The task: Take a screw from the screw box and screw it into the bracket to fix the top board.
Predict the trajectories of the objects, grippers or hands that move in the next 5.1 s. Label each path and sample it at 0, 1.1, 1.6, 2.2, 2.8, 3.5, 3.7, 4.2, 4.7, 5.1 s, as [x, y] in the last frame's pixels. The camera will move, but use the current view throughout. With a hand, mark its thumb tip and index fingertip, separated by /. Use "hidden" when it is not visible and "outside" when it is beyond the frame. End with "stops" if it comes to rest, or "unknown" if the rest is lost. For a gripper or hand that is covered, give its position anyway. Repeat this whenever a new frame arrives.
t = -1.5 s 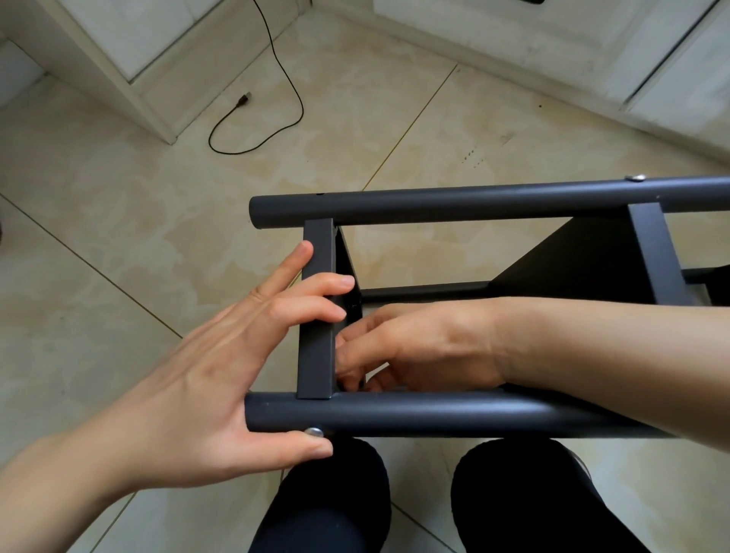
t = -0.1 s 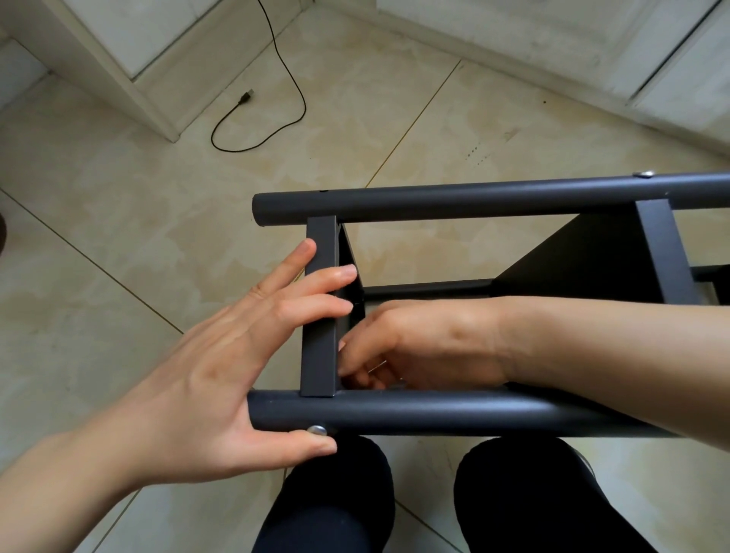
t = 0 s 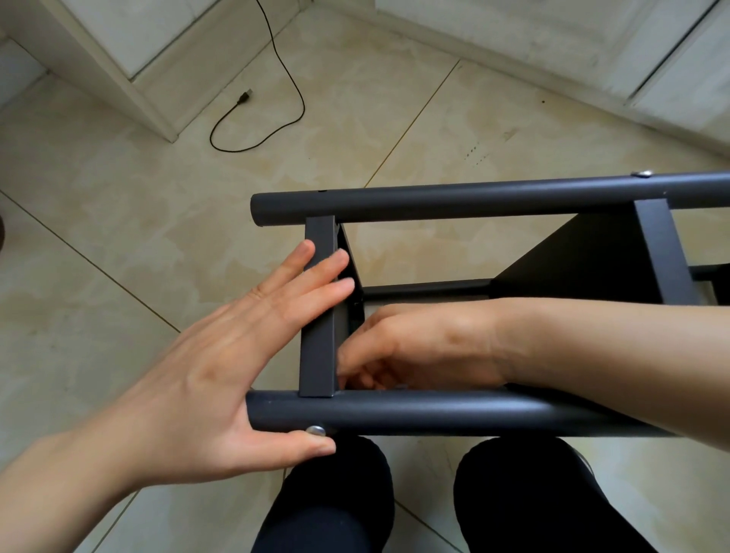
black three-tier shelf rack: [622, 283] [619, 282] [627, 290] [667, 337] [662, 326] outside hidden hidden hidden hidden
left hand: [331, 434]/[352, 280] [333, 434]/[350, 278] [335, 441]/[356, 278] [352, 440]/[262, 292] [327, 326]/[333, 333] unknown
right hand: [330, 379]/[362, 391] [330, 377]/[346, 387] [330, 369]/[339, 385] [421, 414]/[434, 396] [449, 359]/[454, 349] unknown

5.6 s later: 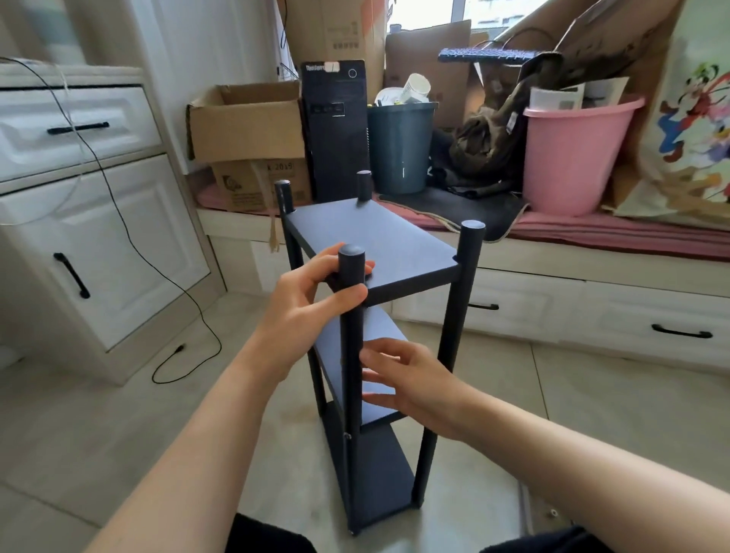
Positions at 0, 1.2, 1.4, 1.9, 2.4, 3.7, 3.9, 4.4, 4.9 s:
black three-tier shelf rack: [359, 367] [387, 364] [400, 369] [401, 361] [396, 362] [414, 362] [428, 363] [462, 363] [473, 362]
translucent plastic screw box: [550, 511] [550, 511] [550, 511] [550, 511] [550, 511] [550, 511] [550, 511] [550, 511] [521, 494]
left hand: [364, 289]/[373, 269] [429, 299]/[434, 265] [431, 288]/[438, 263] [450, 304]/[450, 292] [434, 286]/[429, 285] [471, 309]/[437, 281] [481, 308]/[449, 287] [491, 310]/[473, 289] [502, 310]/[472, 288]
right hand: [357, 351]/[348, 353] [445, 325]/[437, 315] [449, 333]/[442, 320] [438, 341]/[435, 322] [438, 341]/[434, 317] [457, 378]/[453, 356] [516, 411]/[512, 400] [530, 491]/[544, 509] [472, 500]/[484, 500]

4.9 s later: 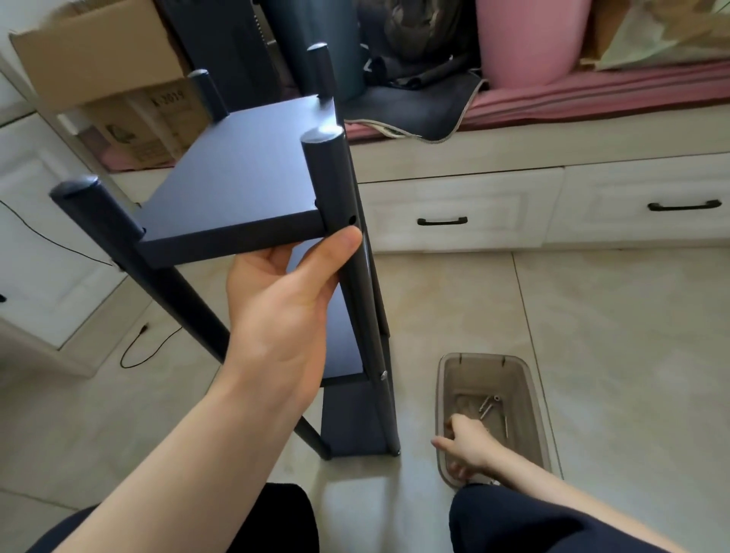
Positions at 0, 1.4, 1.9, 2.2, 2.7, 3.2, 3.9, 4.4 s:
black three-tier shelf rack: [331, 319] [342, 314] [270, 346] [249, 358] [240, 369] [246, 370] [234, 377] [241, 372]
translucent plastic screw box: [490, 420] [462, 436] stops
long silver screw: hidden hidden [446, 347] [362, 279] [298, 281] [297, 286] [289, 270] [292, 267]
left hand: [351, 237]/[329, 210] [372, 248]/[348, 213] [347, 242]/[313, 204] [309, 271]/[294, 226] [239, 259]/[286, 237] [239, 259]/[287, 240] [244, 253]/[279, 241] [242, 252]/[287, 240]
right hand: [434, 437]/[451, 432] [454, 418]/[444, 397] [446, 365]/[446, 363] [375, 308]/[365, 258] [303, 324]/[312, 292] [305, 320]/[311, 299] [294, 293]/[302, 279] [289, 282]/[300, 272]

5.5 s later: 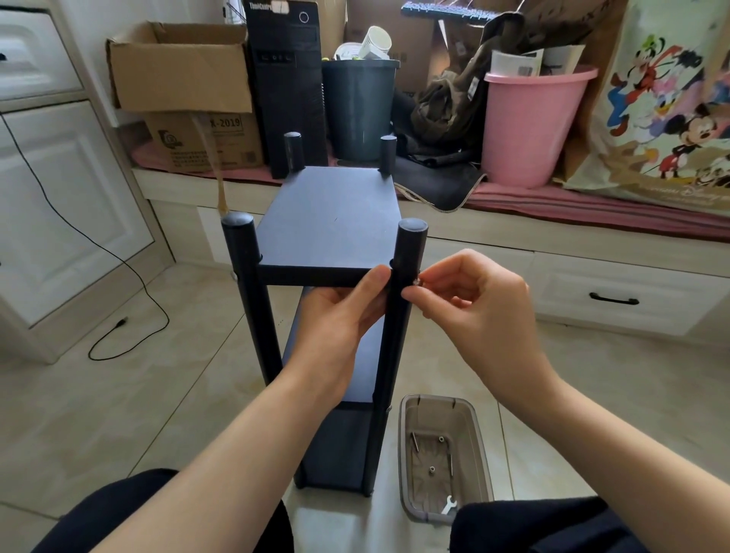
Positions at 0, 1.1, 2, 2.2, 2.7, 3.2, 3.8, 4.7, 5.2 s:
black three-tier shelf rack: [344, 351] [345, 349] [349, 350] [353, 351] [356, 345] [370, 327] [379, 321] [362, 335] [339, 348]
small silver nut: [431, 470] [431, 470] [431, 470] [431, 470] [431, 470] hidden hidden [417, 427] hidden
left hand: [380, 267]/[390, 260] [372, 294]/[361, 317] [404, 281]/[385, 248] [404, 277]/[382, 245] [404, 276]/[382, 245] [413, 271]/[394, 248] [419, 269]/[395, 252] [423, 268]/[404, 248] [421, 276]/[397, 250]
right hand: [405, 290]/[421, 282] [408, 284]/[408, 255] [408, 281]/[395, 254] [425, 280]/[407, 261] [423, 383]/[418, 385] [436, 461]/[436, 462] [446, 465]/[440, 466] [420, 432]/[420, 434] [398, 310]/[395, 325]

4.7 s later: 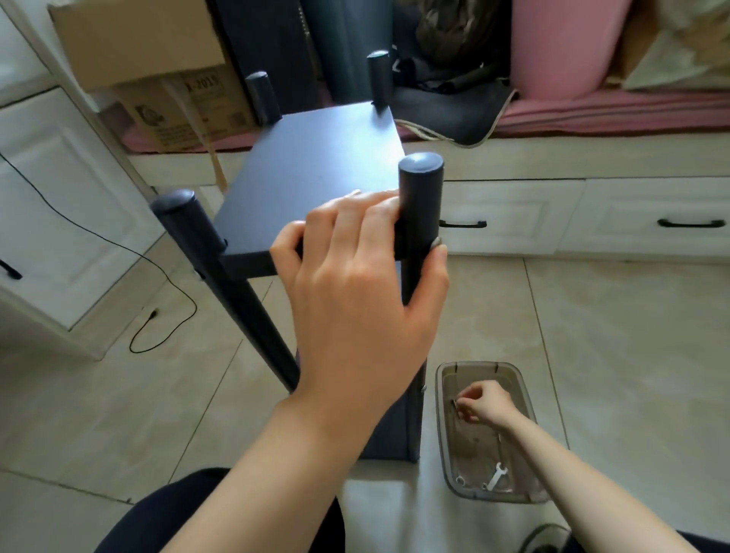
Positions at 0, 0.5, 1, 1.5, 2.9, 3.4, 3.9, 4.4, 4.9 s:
black three-tier shelf rack: [359, 336] [344, 343] [278, 351] [185, 358] [213, 387] [208, 388] [244, 380] [231, 382] [226, 383]
long silver screw: [437, 242] [440, 238] [241, 213] [60, 347] [136, 507] [125, 506] [147, 524] [141, 520] [141, 519]
small silver nut: [456, 400] hidden hidden hidden [139, 447] [148, 455] [159, 462] [170, 469] [138, 458]
left hand: [434, 235]/[405, 209] [432, 245]/[397, 212] [236, 209]/[211, 201] [60, 352]/[45, 345] [129, 512]/[134, 498] [132, 515]/[132, 443] [148, 521]/[145, 479] [150, 523]/[150, 441] [150, 523]/[129, 451]
right hand: [460, 403]/[460, 405] [415, 284]/[414, 302] [314, 263]/[318, 282] [183, 323]/[194, 331] [184, 447]/[184, 448] [171, 457]/[170, 460] [182, 478]/[187, 481] [181, 473]/[186, 478] [152, 460]/[154, 464]

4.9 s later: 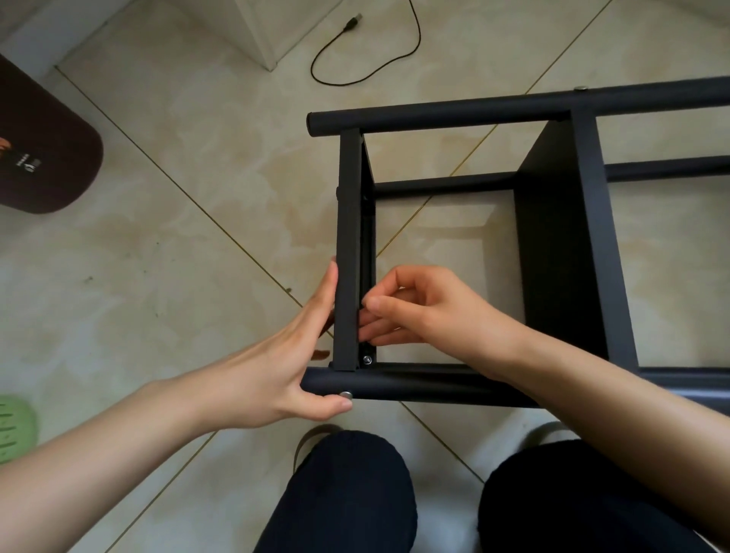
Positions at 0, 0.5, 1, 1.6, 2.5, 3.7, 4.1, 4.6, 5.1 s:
small silver nut: [365, 303] [367, 305] [368, 343] hidden hidden hidden hidden hidden hidden
left hand: [354, 406]/[335, 264] [356, 404]/[357, 265] [358, 402]/[378, 296] [364, 402]/[376, 295] [367, 405]/[375, 311] stops
right hand: [368, 301]/[369, 308] [369, 306]/[371, 310] [372, 347]/[365, 348] [353, 354]/[353, 354] [352, 361]/[353, 370] [354, 355]/[357, 367] [356, 358]/[366, 369] [353, 346]/[364, 363] [354, 358]/[364, 367]

